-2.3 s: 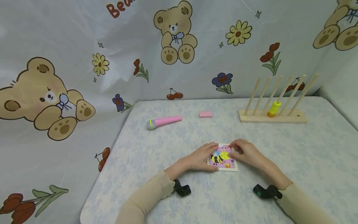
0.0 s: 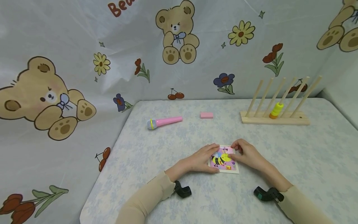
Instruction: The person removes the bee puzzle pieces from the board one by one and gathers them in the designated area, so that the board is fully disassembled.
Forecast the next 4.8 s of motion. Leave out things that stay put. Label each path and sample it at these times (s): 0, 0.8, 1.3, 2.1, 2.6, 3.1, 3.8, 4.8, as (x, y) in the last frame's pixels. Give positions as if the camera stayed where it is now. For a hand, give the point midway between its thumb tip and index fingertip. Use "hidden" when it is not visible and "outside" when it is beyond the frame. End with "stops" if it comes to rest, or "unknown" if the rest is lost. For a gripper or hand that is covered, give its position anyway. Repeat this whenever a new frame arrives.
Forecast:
pink corner puzzle piece with bee antenna: (230, 151) (230, 151) (230, 151) (230, 151) (229, 151) (229, 150) (246, 142) (281, 149)
right hand: (234, 153) (233, 152) (233, 152) (231, 152) (230, 152) (232, 151) (251, 142) (286, 149)

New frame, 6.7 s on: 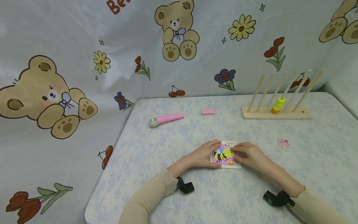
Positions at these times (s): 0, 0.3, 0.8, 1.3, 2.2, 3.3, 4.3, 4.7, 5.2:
yellow and pink bee face puzzle piece: (230, 154) (230, 154) (231, 153) (230, 153) (244, 143) (289, 156) stops
right hand: (235, 155) (235, 154) (235, 154) (235, 154) (249, 145) (292, 155) (250, 150) (236, 160) (236, 162)

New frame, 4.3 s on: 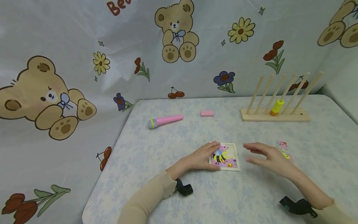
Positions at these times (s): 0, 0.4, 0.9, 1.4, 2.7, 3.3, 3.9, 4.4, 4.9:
pink corner puzzle piece with honey pot: (232, 164) (232, 164) (232, 164) (232, 164) (231, 163) (232, 164) (252, 157) (289, 169) (290, 170)
right hand: (249, 153) (235, 162) (236, 164) (235, 163) (234, 163) (235, 164) (255, 157) (292, 168) (293, 171)

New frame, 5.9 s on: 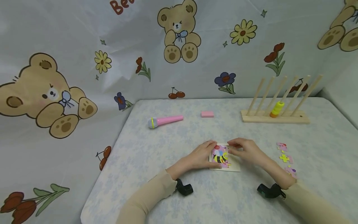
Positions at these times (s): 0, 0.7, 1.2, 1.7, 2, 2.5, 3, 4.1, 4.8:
pink edge puzzle piece with wing tip: (224, 149) (223, 149) (223, 148) (223, 148) (223, 148) (224, 148) (231, 139) (263, 141) (261, 141)
right hand: (231, 148) (229, 150) (227, 150) (226, 149) (226, 149) (227, 150) (236, 141) (269, 142) (250, 141)

